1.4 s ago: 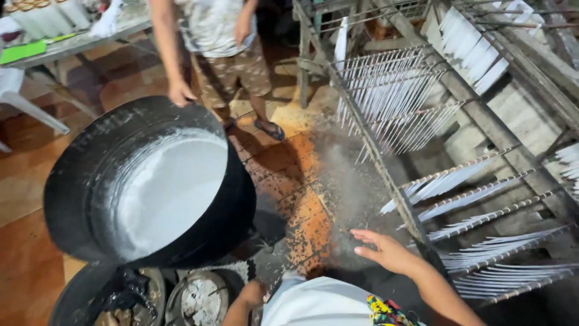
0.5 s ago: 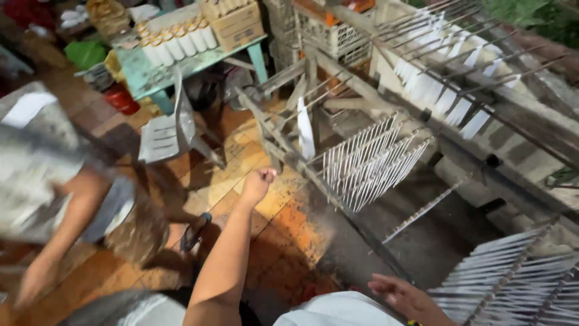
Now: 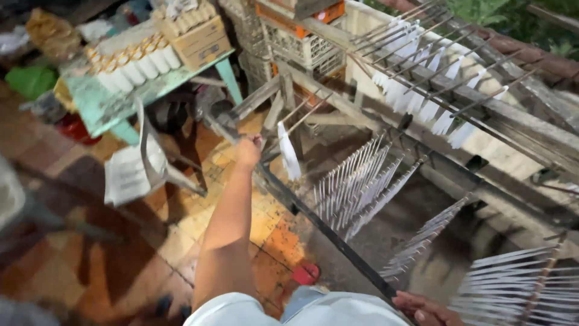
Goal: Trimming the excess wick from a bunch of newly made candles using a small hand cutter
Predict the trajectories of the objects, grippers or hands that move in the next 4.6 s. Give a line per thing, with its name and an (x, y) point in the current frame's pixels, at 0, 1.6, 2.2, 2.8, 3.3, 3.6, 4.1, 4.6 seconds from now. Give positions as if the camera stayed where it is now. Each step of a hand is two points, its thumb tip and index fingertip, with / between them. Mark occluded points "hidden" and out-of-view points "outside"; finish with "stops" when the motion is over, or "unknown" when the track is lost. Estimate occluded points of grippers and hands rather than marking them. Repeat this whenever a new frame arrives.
bunch of white candles: (289, 152) (548, 149) hidden hidden hidden hidden hidden hidden
thin wooden stick: (291, 114) outside hidden hidden hidden hidden hidden hidden
left hand: (259, 138)/(262, 138) outside unknown
right hand: (413, 312)/(399, 295) outside unknown

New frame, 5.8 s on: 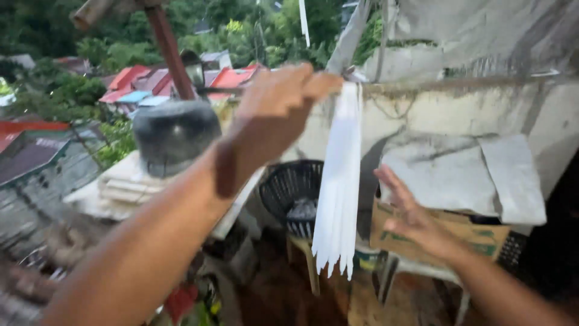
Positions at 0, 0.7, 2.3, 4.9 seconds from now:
bunch of white candles: (339, 186) (289, 42) (290, 8) (290, 8)
thin wooden stick: (380, 85) outside outside outside
single short white candle: (304, 20) hidden outside hidden
left hand: (312, 87)/(331, 82) outside outside (249, 89)/(248, 86)
right hand: (384, 224)/(386, 165) (375, 9)/outside unknown

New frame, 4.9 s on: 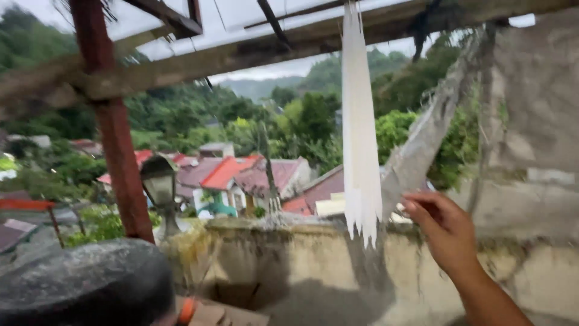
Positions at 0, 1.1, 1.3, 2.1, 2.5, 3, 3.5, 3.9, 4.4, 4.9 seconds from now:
small knife with orange and black handle: (186, 311) (315, 170) (326, 173) (328, 195) (328, 192) (339, 193) (346, 192) (342, 192) (316, 200) (319, 190)
left hand: (224, 291)/(224, 279) (340, 198)/(331, 182) (344, 201)/(335, 187) (324, 199)/(317, 193) (328, 196)/(319, 192) (342, 199)/(330, 192) (351, 199)/(337, 192) (348, 200)/(332, 193) (329, 195)/(327, 206) (347, 191)/(347, 184)
right hand: (407, 205)/(407, 195) (346, 197)/(352, 197) (339, 186)/(337, 188) (358, 195)/(344, 181) (361, 194)/(343, 192) (373, 197)/(359, 207) (375, 198)/(361, 209) (380, 198)/(365, 209) (340, 289)/(328, 298) (334, 297)/(322, 286)

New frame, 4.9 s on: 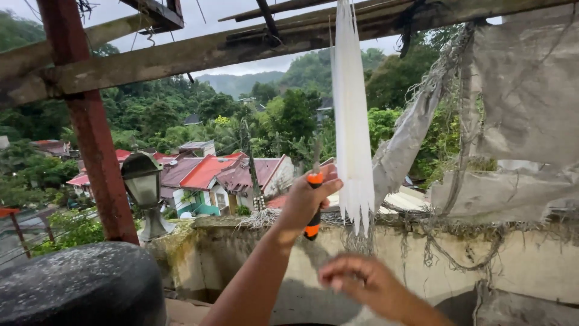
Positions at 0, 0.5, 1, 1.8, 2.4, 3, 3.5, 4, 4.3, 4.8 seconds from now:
small knife with orange and black handle: (315, 184) (311, 194) (289, 189) (318, 188) (326, 189) (328, 188) (331, 192) (298, 193) (325, 194) (313, 198)
left hand: (341, 185)/(340, 177) (332, 195)/(327, 194) (309, 197)/(304, 194) (315, 192)/(307, 192) (325, 193)/(316, 195) (328, 194)/(321, 194) (339, 198)/(324, 197) (317, 194)/(319, 198) (348, 194)/(345, 197) (337, 200)/(333, 193)
right hand: (332, 284)/(320, 275) (341, 190)/(336, 183) (334, 184)/(322, 186) (348, 189)/(334, 191) (355, 191)/(343, 200) (354, 193)/(345, 201) (336, 231)/(328, 241) (331, 303)/(320, 302) (329, 291)/(320, 284) (349, 207)/(341, 200)

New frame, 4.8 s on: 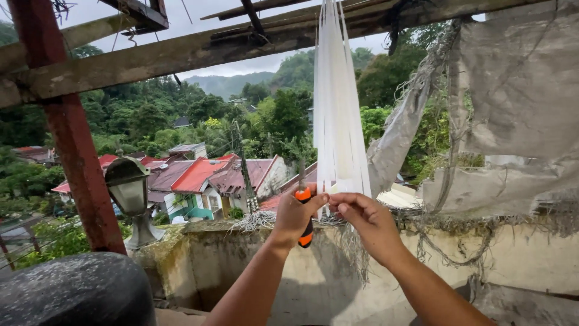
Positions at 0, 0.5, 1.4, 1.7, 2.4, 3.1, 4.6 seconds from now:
small knife with orange and black handle: (303, 197) (302, 207) (309, 189) (312, 188) (307, 199) (306, 195) (305, 187)
left hand: (327, 198)/(323, 192) (332, 209)/(322, 200) (314, 193)/(302, 189) (311, 190)/(302, 189) (319, 195)/(304, 203) (335, 196)/(325, 185) (307, 191)/(296, 190)
right hand: (339, 206)/(331, 198) (329, 194)/(324, 188) (340, 189)/(328, 187) (343, 186)/(328, 192) (317, 243)/(320, 260) (334, 206)/(329, 200) (336, 189)/(323, 188)

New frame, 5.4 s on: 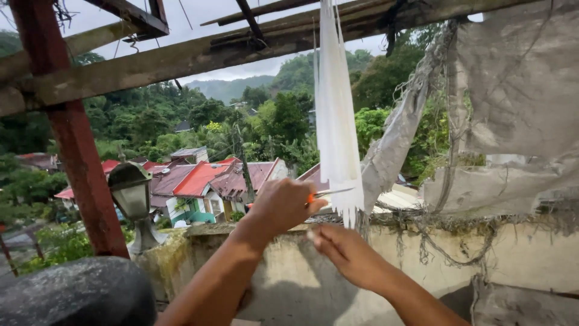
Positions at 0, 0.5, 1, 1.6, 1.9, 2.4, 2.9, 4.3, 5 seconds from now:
small knife with orange and black handle: (310, 197) (313, 198) (295, 208) (305, 191) (308, 191) (311, 192) (292, 200) (299, 196) (311, 190)
left hand: (322, 199)/(306, 204) (333, 194)/(337, 188) (324, 210)/(319, 204) (307, 196)/(295, 193) (309, 192)/(297, 192) (314, 195)/(305, 194) (314, 201)/(310, 207) (305, 199)/(293, 196) (317, 194)/(305, 193)
right hand: (312, 235)/(309, 246) (315, 247)/(309, 246) (335, 199)/(331, 187) (338, 195)/(331, 199) (340, 193)/(327, 191) (342, 195)/(328, 199) (323, 275)/(324, 274) (330, 191)/(328, 193) (339, 193)/(329, 198)

